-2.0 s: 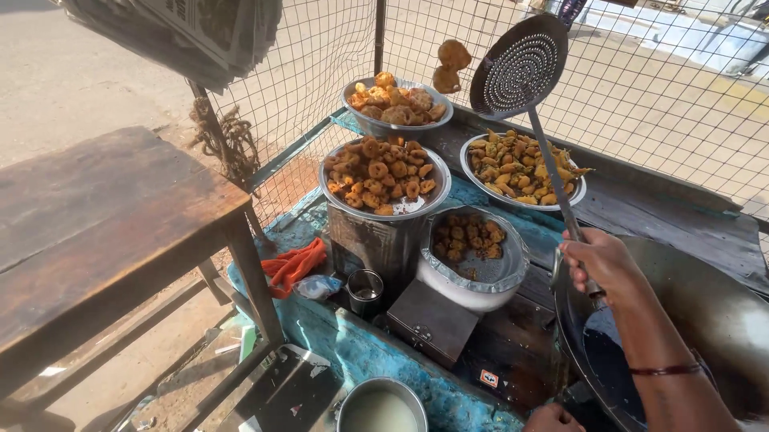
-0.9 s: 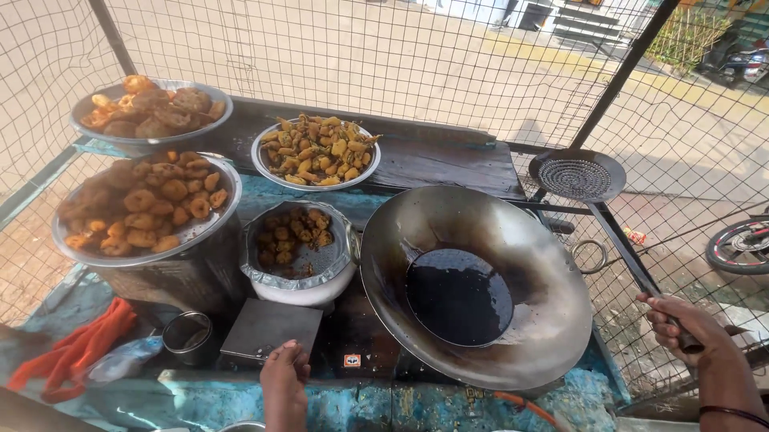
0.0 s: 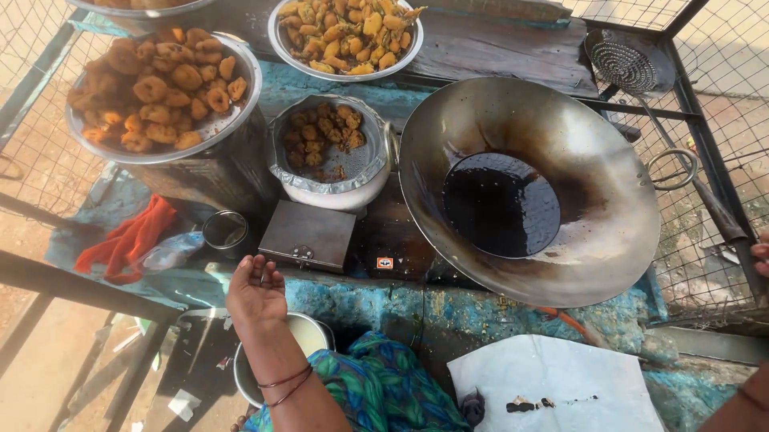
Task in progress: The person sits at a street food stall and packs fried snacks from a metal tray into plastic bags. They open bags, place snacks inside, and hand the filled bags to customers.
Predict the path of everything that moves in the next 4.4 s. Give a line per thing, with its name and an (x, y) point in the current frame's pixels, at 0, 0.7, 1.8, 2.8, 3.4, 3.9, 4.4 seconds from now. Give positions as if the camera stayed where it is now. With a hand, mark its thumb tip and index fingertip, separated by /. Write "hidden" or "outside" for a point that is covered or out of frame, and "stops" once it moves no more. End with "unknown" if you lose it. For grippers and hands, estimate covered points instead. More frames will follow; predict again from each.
left hand: (243, 249)/(245, 247) (227, 259)/(234, 254) (382, 266)/(384, 263) (370, 276)/(371, 283) (372, 285)/(372, 285) (342, 284)/(350, 280) (320, 360)/(314, 347)
right hand: (722, 229)/(721, 223) (249, 358)/(253, 353) outside/(410, 423) outside outside outside outside

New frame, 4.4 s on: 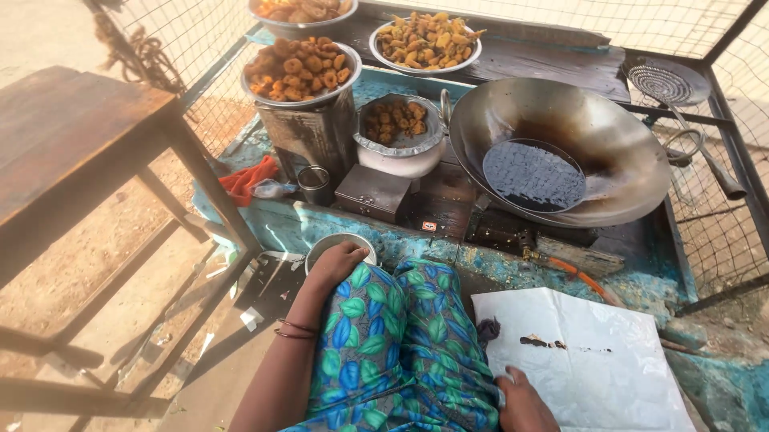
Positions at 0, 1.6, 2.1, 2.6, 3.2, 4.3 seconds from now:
metal tray of flat round fried snacks: (303, 12) (303, 12) (303, 12) (303, 12) (303, 12) outside
left hand: (380, 241)/(375, 242) outside outside outside (193, 110)/(176, 128) (194, 108)/(182, 129)

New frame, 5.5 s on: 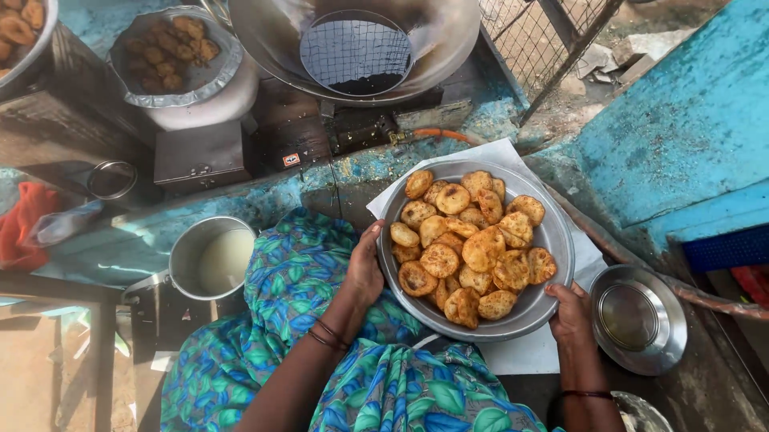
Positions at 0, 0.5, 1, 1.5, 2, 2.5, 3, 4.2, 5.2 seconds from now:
blue printed packet of plastic bags: hidden hidden hidden hidden hidden hidden (83, 275) (123, 286) (244, 287)
pale flat fried snack: hidden hidden (459, 269) (430, 245) (427, 285) stops
golden flat fried snack: (483, 248) (483, 248) (494, 272) (505, 271) (531, 247) hidden hidden hidden hidden
left hand: (375, 223)/(385, 215) (401, 239)/(395, 226) (476, 259)/(469, 229) (441, 236)/(437, 234) (368, 224)/(357, 210) (309, 246)/(276, 232) (87, 255)/(80, 257) (100, 289)/(78, 283) (285, 311)/(257, 281)
right hand: (544, 274)/(545, 265) (538, 260)/(546, 245) (497, 284)/(501, 271) (507, 270)/(505, 260) (535, 242)/(536, 234) (417, 196)/(410, 171) (305, 280)/(294, 243) (278, 236)/(277, 218) (293, 292)/(292, 275)

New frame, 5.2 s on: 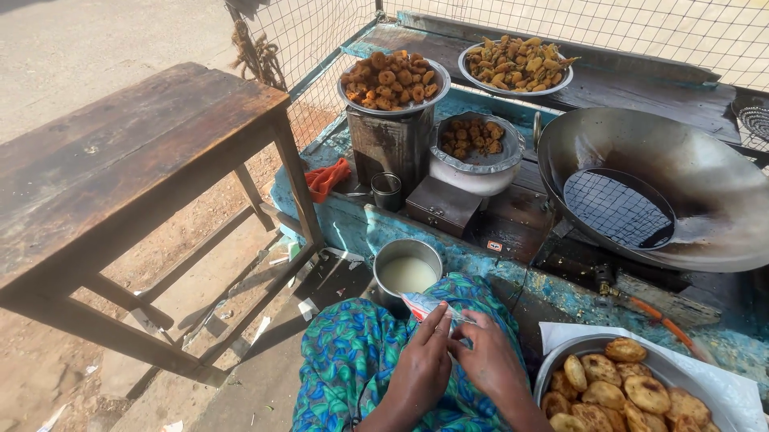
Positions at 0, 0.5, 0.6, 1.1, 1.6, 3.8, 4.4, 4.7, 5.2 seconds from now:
blue printed packet of plastic bags: (428, 310) (430, 318) (428, 322) (423, 326) (411, 325) (443, 345) (445, 332) (477, 316) (428, 290)
left hand: (445, 349)/(447, 312) (434, 359)/(443, 327) (435, 358)/(444, 330) (434, 363)/(435, 329) (429, 362)/(421, 320) unknown
right hand: (450, 344)/(456, 331) (442, 361)/(444, 349) (443, 366)/(452, 358) (442, 366)/(451, 363) (455, 361)/(457, 359) (486, 365)/(481, 354) (484, 361)/(479, 344) (516, 339)/(510, 324) (465, 327)/(469, 308)

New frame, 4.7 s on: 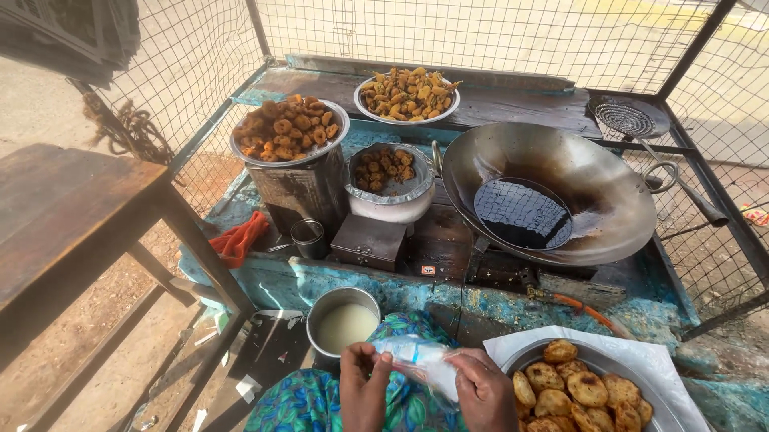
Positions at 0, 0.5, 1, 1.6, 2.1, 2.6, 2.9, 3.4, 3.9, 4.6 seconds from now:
blue printed packet of plastic bags: (416, 362) (362, 349) (401, 326) (456, 345) stops
thin clear plastic bag: hidden hidden hidden hidden (481, 358) (455, 407) (469, 390) (425, 418) (434, 424) (419, 366)
left hand: (387, 349)/(371, 335) (336, 338)/(359, 323) (381, 313)/(400, 301) (463, 345)/(458, 315) (455, 369)/(451, 329) (457, 383)/(475, 366) (416, 365)/(451, 363) (464, 410)/(459, 409) (453, 405)/(445, 410) (457, 407)/(438, 397)
right hand: (460, 371)/(450, 358) (405, 380)/(405, 358) (436, 368)/(428, 344) (469, 341)/(462, 340) (535, 368)/(529, 360) (511, 389)/(505, 374) (523, 401)/(524, 393) (479, 423)/(469, 391) (469, 424)/(463, 431) (460, 399)/(470, 397)

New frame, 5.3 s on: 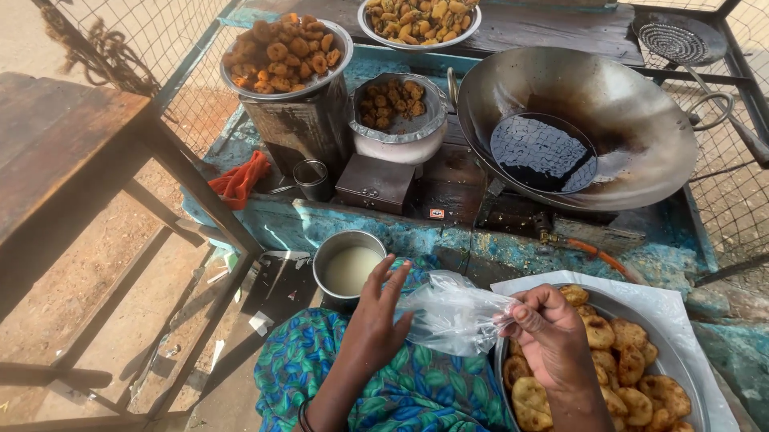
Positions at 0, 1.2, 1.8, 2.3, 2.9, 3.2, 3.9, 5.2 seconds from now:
thin clear plastic bag: (457, 314) (483, 341) (494, 357) (495, 365) (497, 363) (514, 361) (543, 365) (543, 381)
handful of flat fried snacks: hidden (629, 343) (644, 365) (624, 369) (620, 363) (653, 378) (516, 354) (518, 351)
left hand: (406, 314)/(404, 275) (471, 333)/(467, 317) (484, 328)/(480, 320) (483, 326)/(480, 321) (491, 328)/(489, 320) (523, 330)/(522, 315) (503, 352)/(507, 318) (519, 369)/(519, 324)
right hand: (522, 312)/(526, 312) (626, 332)/(659, 343) (653, 346)/(661, 337) (606, 345)/(617, 331) (614, 365)/(619, 339) (646, 402)/(640, 353) (631, 339)/(628, 333) (605, 343)/(611, 336)

